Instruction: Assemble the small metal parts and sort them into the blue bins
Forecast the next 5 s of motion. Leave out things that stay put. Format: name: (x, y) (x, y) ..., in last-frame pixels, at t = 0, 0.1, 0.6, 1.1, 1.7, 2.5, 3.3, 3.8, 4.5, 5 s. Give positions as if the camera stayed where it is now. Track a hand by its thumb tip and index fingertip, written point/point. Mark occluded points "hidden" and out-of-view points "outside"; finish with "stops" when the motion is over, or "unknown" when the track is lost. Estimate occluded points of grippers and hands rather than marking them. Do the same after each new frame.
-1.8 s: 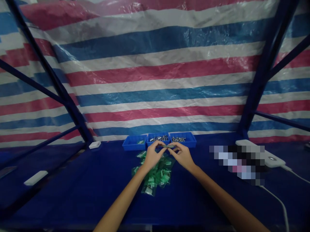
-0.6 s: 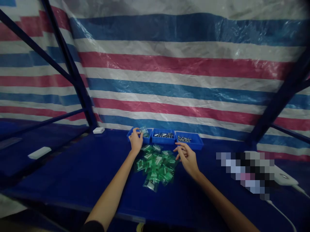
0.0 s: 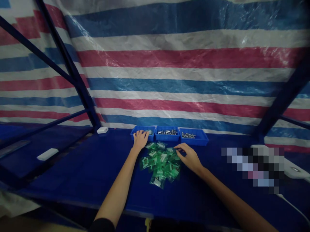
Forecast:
small green plastic parts bag: hidden hidden hidden (177, 155) (176, 146) (178, 145) (147, 129) (148, 133) stops
left hand: (148, 134)/(149, 133) (149, 134)/(149, 132) (151, 135)/(151, 135) (150, 132)/(150, 132) (177, 148)/(177, 144) (175, 149)/(176, 150) (144, 131)/(144, 127) (146, 133)/(148, 134) (126, 134)/(127, 132) (119, 138)/(122, 136)
right hand: (178, 151)/(174, 149) (177, 152)/(173, 150) (175, 158)/(169, 153) (176, 156)/(171, 154) (181, 145)/(180, 142) (184, 147)/(180, 147) (174, 156)/(171, 147) (176, 154)/(174, 152) (174, 158)/(177, 149) (176, 157)/(178, 148)

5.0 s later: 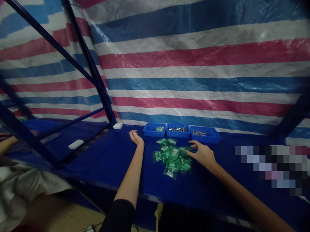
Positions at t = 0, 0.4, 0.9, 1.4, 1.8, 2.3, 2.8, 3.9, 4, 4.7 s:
small green plastic parts bag: (185, 151) (186, 150) (189, 147) (201, 139) (195, 139) (187, 146) (186, 143) (172, 134) (170, 135) (159, 127)
left hand: (134, 132)/(136, 131) (133, 133)/(136, 132) (133, 131)/(140, 135) (140, 134)/(144, 139) (159, 140)/(157, 146) (165, 146)/(161, 149) (164, 143)/(161, 147) (167, 138)/(171, 136) (165, 135)/(168, 134) (157, 126)/(157, 127)
right hand: (187, 151)/(189, 143) (187, 147)/(189, 142) (193, 141)/(191, 138) (202, 136)/(201, 132) (199, 137)/(199, 134) (190, 142)/(191, 139) (189, 140)/(189, 139) (176, 136)/(172, 135) (176, 136)/(173, 131) (185, 139)/(183, 140)

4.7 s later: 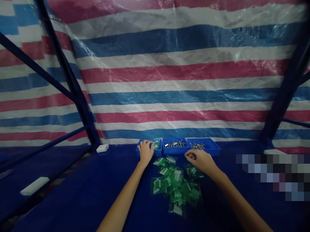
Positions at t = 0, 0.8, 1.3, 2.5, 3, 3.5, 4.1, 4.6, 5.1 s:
small green plastic parts bag: (192, 171) (190, 162) (172, 157) (142, 144) (143, 145) hidden hidden hidden hidden
left hand: (153, 143)/(153, 144) (164, 150)/(163, 147) (171, 158)/(171, 157) (140, 147)/(140, 141) (145, 150)/(146, 147) (145, 150)/(146, 149) (146, 147)/(143, 147) (158, 150)/(156, 146) (173, 164)/(175, 163)
right hand: (188, 157)/(185, 158) (190, 170)/(189, 160) (176, 159)/(176, 156) (177, 161)/(174, 158) (177, 163)/(173, 161) (177, 164)/(173, 163) (179, 164)/(176, 163) (180, 165)/(174, 158) (178, 165)/(176, 159)

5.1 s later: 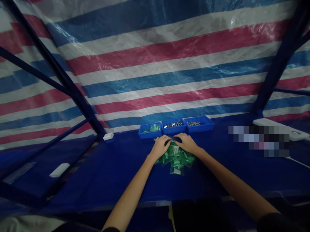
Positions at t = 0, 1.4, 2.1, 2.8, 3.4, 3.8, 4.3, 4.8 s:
small green plastic parts bag: (171, 140) (171, 133) (144, 129) (143, 130) hidden hidden hidden hidden
small green plastic parts bag: hidden hidden (162, 143) (162, 143) (163, 142) (161, 138) (168, 137) (171, 133)
left hand: (170, 141)/(173, 140) (168, 135)/(167, 135) (141, 131)/(140, 127) (144, 132)/(144, 129) (166, 141)/(164, 140) (167, 138)/(164, 134) (170, 133)/(169, 132) (170, 135)/(167, 134)
right hand: (175, 141)/(173, 137) (175, 134)/(174, 133) (174, 133)/(173, 130) (173, 137)/(171, 135) (172, 144)/(171, 142) (171, 144)/(171, 138) (170, 142)/(167, 135) (173, 134)/(174, 132)

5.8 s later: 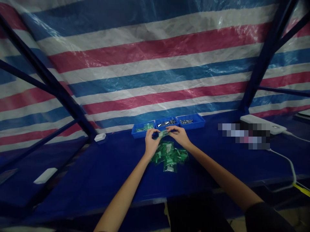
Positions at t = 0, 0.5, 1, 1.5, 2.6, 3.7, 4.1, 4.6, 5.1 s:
small green plastic parts bag: (163, 133) (135, 127) (140, 129) hidden hidden hidden hidden hidden hidden
small green plastic parts bag: hidden hidden hidden hidden (165, 147) (165, 144) (168, 140) (164, 134) (163, 133)
left hand: (162, 135)/(160, 133) (134, 130)/(133, 129) (136, 131)/(136, 130) (135, 132)/(135, 132) (141, 132)/(138, 131) (140, 131)/(137, 131) (157, 134)/(156, 133) (161, 134)/(161, 136) (159, 135)/(162, 132)
right hand: (167, 132)/(167, 131) (167, 132)/(166, 130) (167, 134)/(165, 132) (166, 136)/(165, 134) (167, 137)/(165, 136) (165, 143)/(165, 137) (167, 135)/(168, 132) (165, 137)/(166, 130) (169, 133)/(167, 133)

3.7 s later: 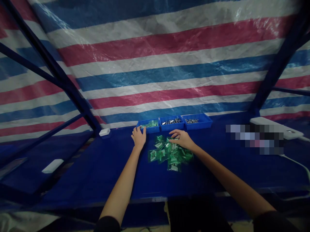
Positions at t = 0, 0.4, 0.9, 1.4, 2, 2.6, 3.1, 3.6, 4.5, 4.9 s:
small green plastic parts bag: (170, 142) (173, 138) (169, 132) (169, 131) (170, 132) (135, 123) (142, 125) (143, 124) hidden hidden
small green plastic parts bag: hidden hidden hidden hidden hidden (173, 147) (173, 147) (173, 147) (172, 145) (174, 140)
left hand: (145, 128)/(141, 127) (162, 132)/(161, 131) (166, 132)/(166, 134) (164, 133)/(167, 129) (166, 135)/(168, 133) (133, 127)/(133, 127) (138, 127)/(139, 126) (138, 127)/(138, 124) (146, 129)/(144, 127) (147, 130)/(145, 128)
right hand: (169, 141)/(170, 135) (173, 133)/(172, 130) (170, 135)/(171, 129) (174, 131)/(172, 131) (175, 130)/(172, 130) (173, 131)/(172, 128) (172, 133)/(170, 131) (171, 133)/(169, 132) (172, 149)/(173, 144) (171, 143)/(174, 137)

